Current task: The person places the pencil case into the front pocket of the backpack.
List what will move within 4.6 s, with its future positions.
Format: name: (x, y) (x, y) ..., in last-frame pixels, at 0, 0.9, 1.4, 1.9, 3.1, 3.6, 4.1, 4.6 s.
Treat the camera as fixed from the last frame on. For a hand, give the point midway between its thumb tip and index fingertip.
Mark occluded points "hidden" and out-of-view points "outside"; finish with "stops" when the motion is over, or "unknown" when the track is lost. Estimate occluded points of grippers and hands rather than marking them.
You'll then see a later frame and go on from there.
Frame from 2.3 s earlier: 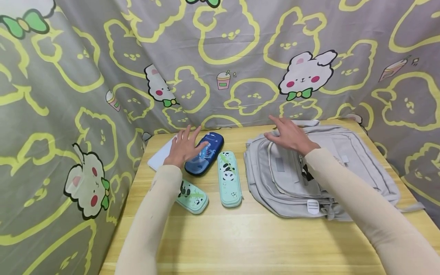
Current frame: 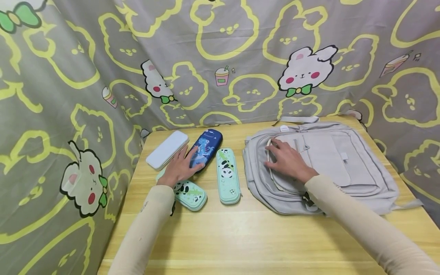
right hand: (267, 156) (268, 158) (269, 156) (273, 157) (280, 151) (284, 148) (291, 146) (297, 143)

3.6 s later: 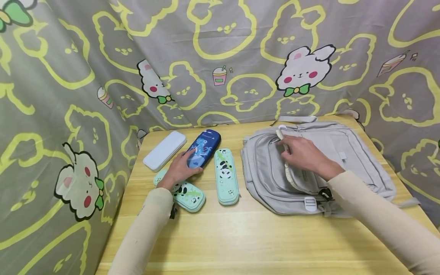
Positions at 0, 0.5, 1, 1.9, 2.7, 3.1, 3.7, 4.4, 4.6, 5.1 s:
dark blue pencil case: (202, 150) (200, 147) (205, 145) (220, 147) (235, 151) (241, 154) (253, 161) (268, 169) (272, 170) (277, 173)
left hand: (198, 158) (194, 156) (197, 154) (212, 156) (226, 161) (231, 164) (241, 170) (255, 176) (258, 177) (263, 180)
right hand: (283, 148) (289, 146) (296, 143) (301, 142) (303, 141) (303, 140) (304, 139) stops

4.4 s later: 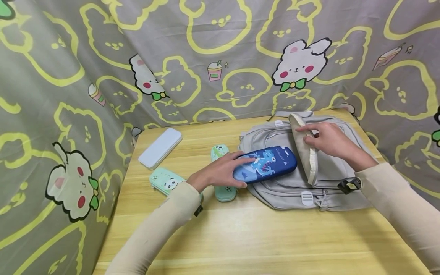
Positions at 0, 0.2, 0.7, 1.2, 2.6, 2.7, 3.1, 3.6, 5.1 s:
dark blue pencil case: (265, 165) (268, 166) (274, 169) (279, 170) (283, 169) (283, 169) (283, 169) (282, 169) (290, 167)
left hand: (252, 173) (255, 174) (260, 176) (267, 177) (272, 175) (272, 175) (270, 175) (262, 173) (268, 169)

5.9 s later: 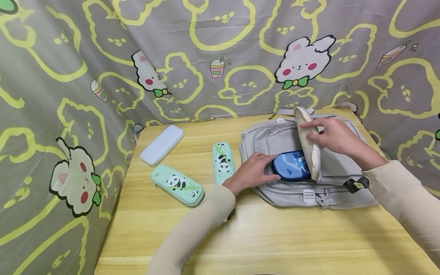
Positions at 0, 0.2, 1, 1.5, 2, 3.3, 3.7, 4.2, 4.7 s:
left hand: (280, 167) (282, 167) (289, 165) (295, 164) (299, 164) (301, 165) (294, 165) (280, 165) (265, 166)

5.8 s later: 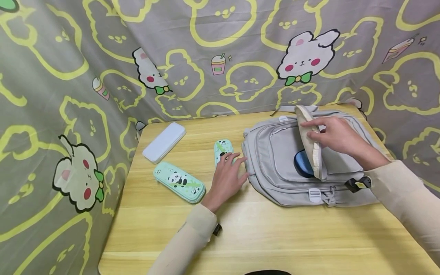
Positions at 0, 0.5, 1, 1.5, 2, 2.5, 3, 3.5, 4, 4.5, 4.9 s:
mint green panda pencil case: (223, 154) (223, 154) (229, 165) (229, 165) (228, 158) (228, 153) (226, 152) (223, 151) stops
left hand: (248, 166) (239, 168) (236, 173) (235, 171) (234, 164) (231, 161) (227, 159) (223, 158) (217, 161) (214, 161) (210, 160)

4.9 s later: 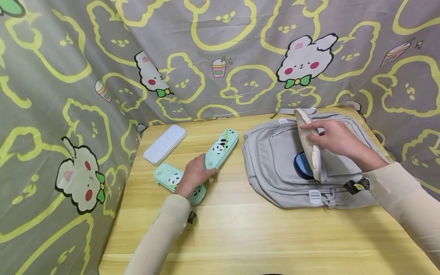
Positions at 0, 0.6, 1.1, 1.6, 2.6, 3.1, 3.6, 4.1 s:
mint green panda pencil case: (221, 150) (220, 147) (221, 145) (225, 142) (260, 144) (271, 143) (276, 144) (278, 144)
gray backpack: (318, 163) (317, 163) (312, 164) stops
left hand: (211, 162) (207, 157) (207, 155) (210, 151) (242, 149) (254, 146) (260, 147) (262, 147)
right hand: (306, 131) (302, 132) (296, 133) (294, 134) (297, 134) stops

